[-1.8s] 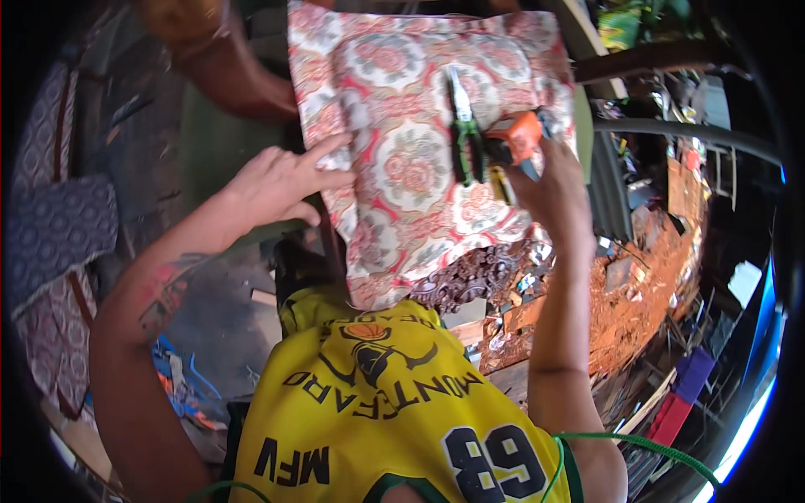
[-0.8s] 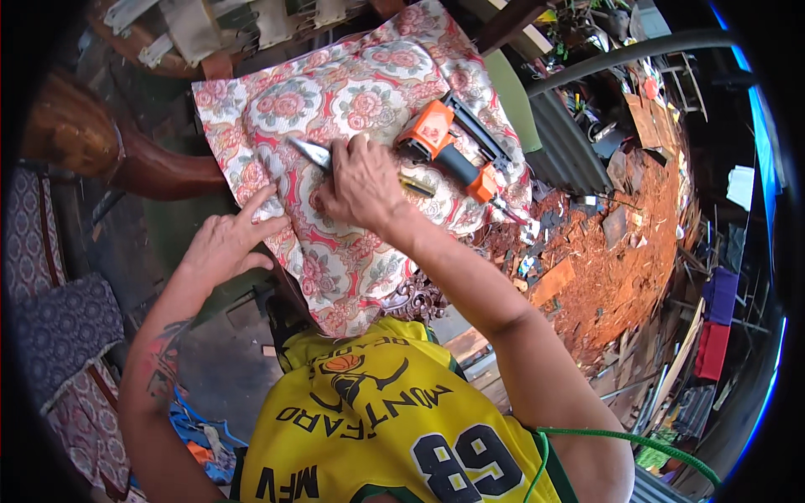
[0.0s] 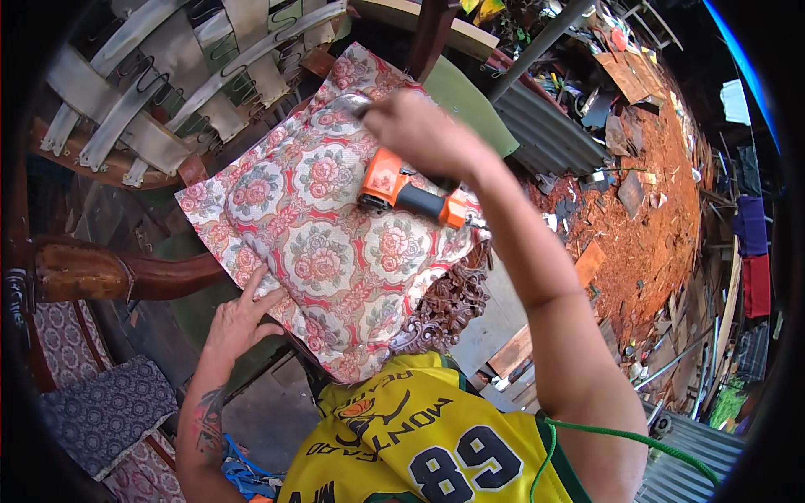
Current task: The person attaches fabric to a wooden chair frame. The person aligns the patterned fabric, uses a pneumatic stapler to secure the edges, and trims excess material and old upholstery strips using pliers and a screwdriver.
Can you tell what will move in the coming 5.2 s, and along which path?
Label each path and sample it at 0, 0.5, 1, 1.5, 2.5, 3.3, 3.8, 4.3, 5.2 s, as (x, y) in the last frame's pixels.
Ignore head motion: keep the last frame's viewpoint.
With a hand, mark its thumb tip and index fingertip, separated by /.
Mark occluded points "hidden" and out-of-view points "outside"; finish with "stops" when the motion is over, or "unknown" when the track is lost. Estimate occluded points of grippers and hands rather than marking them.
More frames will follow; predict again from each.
orange pneumatic stapler: (409, 189) (409, 189) (409, 189) (392, 182) (263, 254) (265, 268) stops
green-handled pliers: (361, 111) (393, 102) (383, 120) (383, 120) hidden hidden hidden hidden hidden
yellow-handled screwdriver: (412, 172) (425, 137) hidden hidden hidden hidden hidden hidden hidden
red and white floral fabric: (327, 220) (325, 222) (328, 237) (334, 247) (343, 260) (345, 268) (357, 260) (353, 264) (345, 270)
left hand: (280, 333)/(281, 290) (280, 336)/(281, 292) (278, 335)/(282, 292) (282, 325)/(280, 275) (273, 277)/(256, 265) (271, 272)/(265, 261) (291, 275)/(275, 255) (292, 276)/(277, 258) (285, 275)/(274, 259)
right hand: (369, 122)/(370, 131) (376, 93)/(392, 86) (401, 140)/(411, 131) (414, 199)/(408, 157) (318, 250)/(291, 221) (311, 255)/(288, 240) (315, 253)/(287, 238) (320, 266)/(293, 242) (323, 257)/(297, 246)

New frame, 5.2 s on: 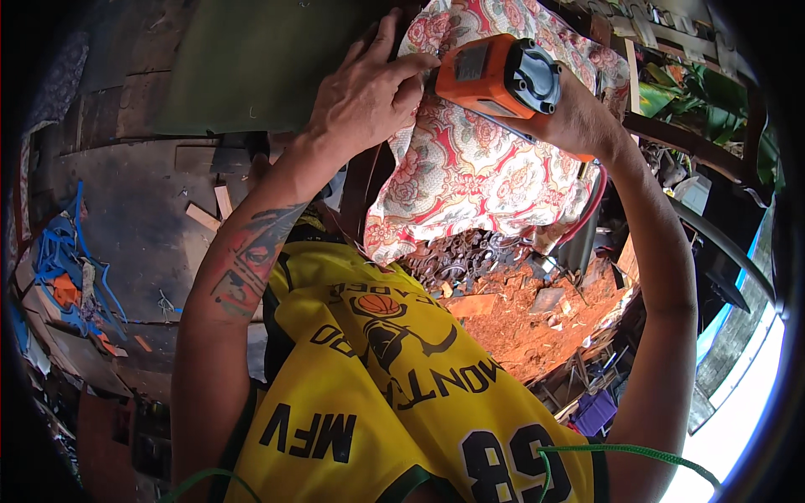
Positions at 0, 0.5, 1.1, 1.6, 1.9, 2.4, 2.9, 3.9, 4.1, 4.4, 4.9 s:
orange pneumatic stapler: (503, 83) (508, 77) (511, 85) (506, 77) (505, 70) (504, 70) (513, 73) (508, 70) (507, 67) (506, 74) (494, 66)
right hand: (497, 125)/(487, 85) (501, 122)/(489, 75) (505, 129)/(496, 82) (501, 125)/(489, 77) (497, 115)/(488, 65) (500, 111)/(489, 64) (508, 114)/(502, 71) (510, 115)/(498, 76) (506, 114)/(493, 70) (498, 114)/(491, 66) (493, 105)/(482, 58)

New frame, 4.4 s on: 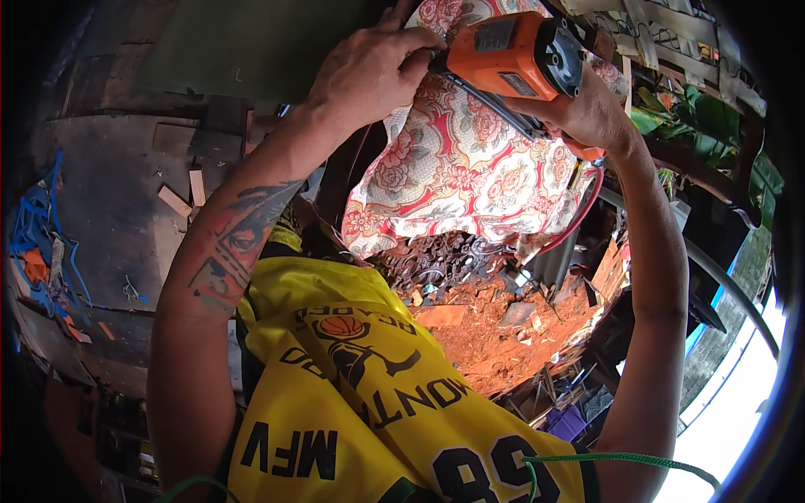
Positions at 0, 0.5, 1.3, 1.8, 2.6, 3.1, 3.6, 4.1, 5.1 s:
orange pneumatic stapler: (516, 67) (505, 58) (496, 60) (485, 63) (478, 304) (279, 397) (155, 340) (122, 271) (178, 115)
red and white floral fabric: (472, 153) (479, 158) (483, 166) (501, 151) (533, 116) (533, 116) (533, 116) (533, 116) (469, 87)
left hand: (429, 57)/(439, 38) (420, 51)/(429, 33) (415, 45)/(423, 38) (415, 53)/(424, 33) (338, 97)/(385, 53) (260, 102)/(336, 64) (261, 93)/(338, 56) outside (443, 59)/(427, 94)
right hand: (503, 107)/(501, 57) (499, 96)/(491, 49) (489, 98)/(465, 50) (489, 115)/(493, 98) (449, 326)/(476, 294) (249, 409)/(275, 405) (138, 347)/(152, 346) (91, 262)/(107, 269) (183, 5)/(188, 51)

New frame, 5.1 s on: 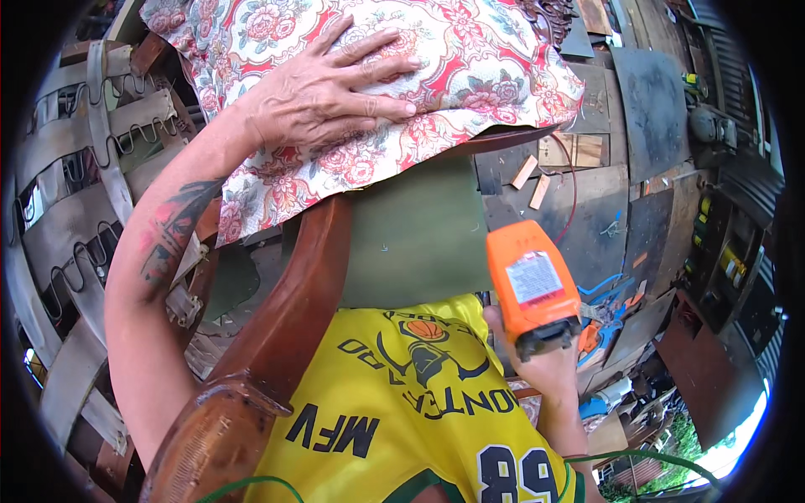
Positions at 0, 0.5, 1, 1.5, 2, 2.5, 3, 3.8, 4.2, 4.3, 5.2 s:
orange pneumatic stapler: (532, 287) (411, 243) (390, 247) (382, 262) stops
red and white floral fabric: (377, 88) (372, 96) (378, 88) (367, 85) (363, 88) (359, 90) (358, 93) (364, 92) (353, 89) (351, 88) (353, 82)
left hand: (373, 122)/(410, 105) (377, 126)/(413, 113) (375, 120)/(413, 106) (365, 127)/(405, 112) (355, 128)/(395, 115) (356, 128)/(402, 116) (355, 127)/(405, 114) (359, 77)/(392, 41) (360, 102)/(396, 40) (362, 106)/(398, 40) (366, 81)/(396, 42)
right hand: (483, 322)/(500, 300) (402, 283)/(423, 224) (363, 286)/(373, 247) (405, 188)/(391, 149) (399, 189)/(382, 149) (390, 185)/(371, 140) (390, 184)/(373, 139) (397, 180)/(379, 143) (401, 181)/(380, 146) (397, 182)/(379, 147) (395, 218)/(376, 193)

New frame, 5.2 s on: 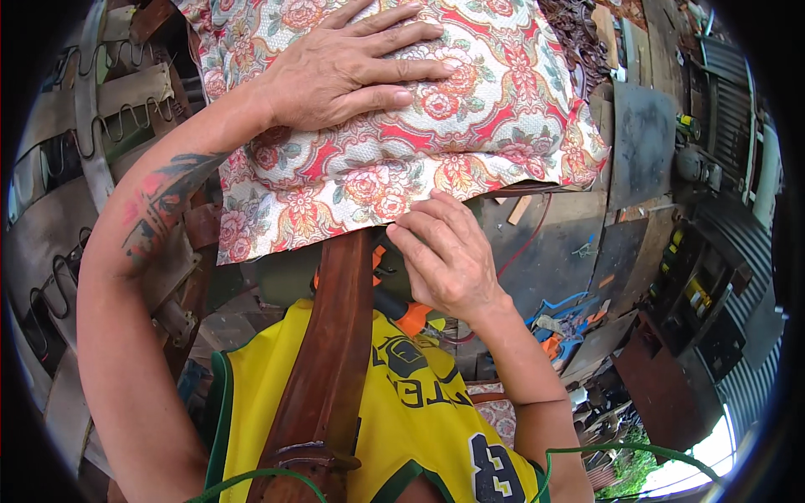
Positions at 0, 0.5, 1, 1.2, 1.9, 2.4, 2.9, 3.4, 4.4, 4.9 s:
left hand: (407, 107)/(441, 67) (401, 134)/(445, 116) (412, 144)/(459, 134) (406, 144)/(457, 133) (406, 155)/(455, 138) (405, 130)/(453, 113) (402, 139)/(447, 126) (406, 124)/(445, 116) (397, 149)/(439, 140) (384, 150)/(434, 133)
right hand: (412, 250)/(399, 226) (399, 222)/(399, 175) (397, 219)/(396, 179) (409, 217)/(416, 169) (409, 213)/(417, 157) (406, 218)/(411, 163) (401, 218)/(403, 168) (400, 215)/(392, 169) (378, 229)/(387, 174) (378, 230)/(387, 174)

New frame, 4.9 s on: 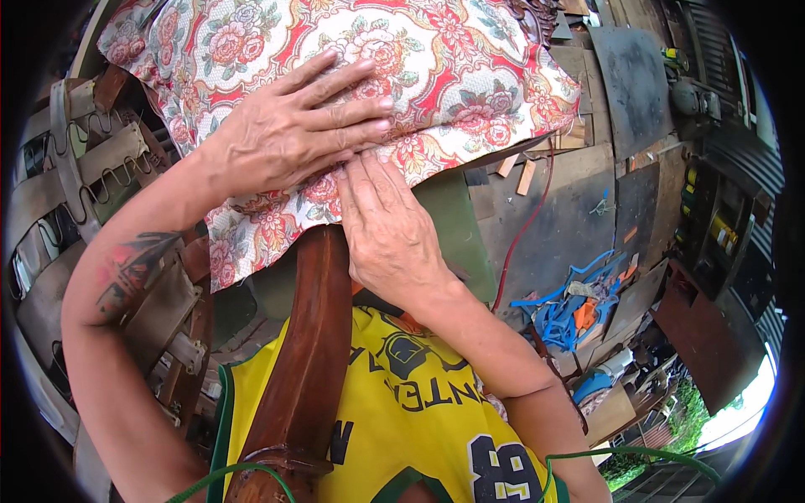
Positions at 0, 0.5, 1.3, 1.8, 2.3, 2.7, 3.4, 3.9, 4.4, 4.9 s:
orange pneumatic stapler: (377, 299) (377, 299) (377, 299) (386, 271) (398, 289) (519, 254) (413, 180) (393, 179) (392, 162) (563, 284)
red and white floral fabric: (342, 98) (345, 100) (346, 93) (343, 95) (341, 94) (342, 97) (336, 102) (324, 107) (310, 83) (337, 95)
left hand: (339, 149)/(383, 120) (328, 172)/(366, 146) (327, 178)/(363, 153) (326, 176)/(362, 152) (326, 176)/(360, 151) (327, 182)/(362, 154) (332, 175)/(374, 151) (327, 174)/(372, 150) (317, 175)/(355, 156) (325, 175)/(362, 151)
right hand: (354, 229)/(348, 172) (357, 228)/(349, 176) (369, 224)/(352, 185) (354, 304)/(371, 252) (411, 319)/(419, 260) (469, 310)/(473, 282) (403, 203)/(411, 216) (380, 204)/(389, 222) (392, 217)/(387, 216) (510, 303)/(515, 291)

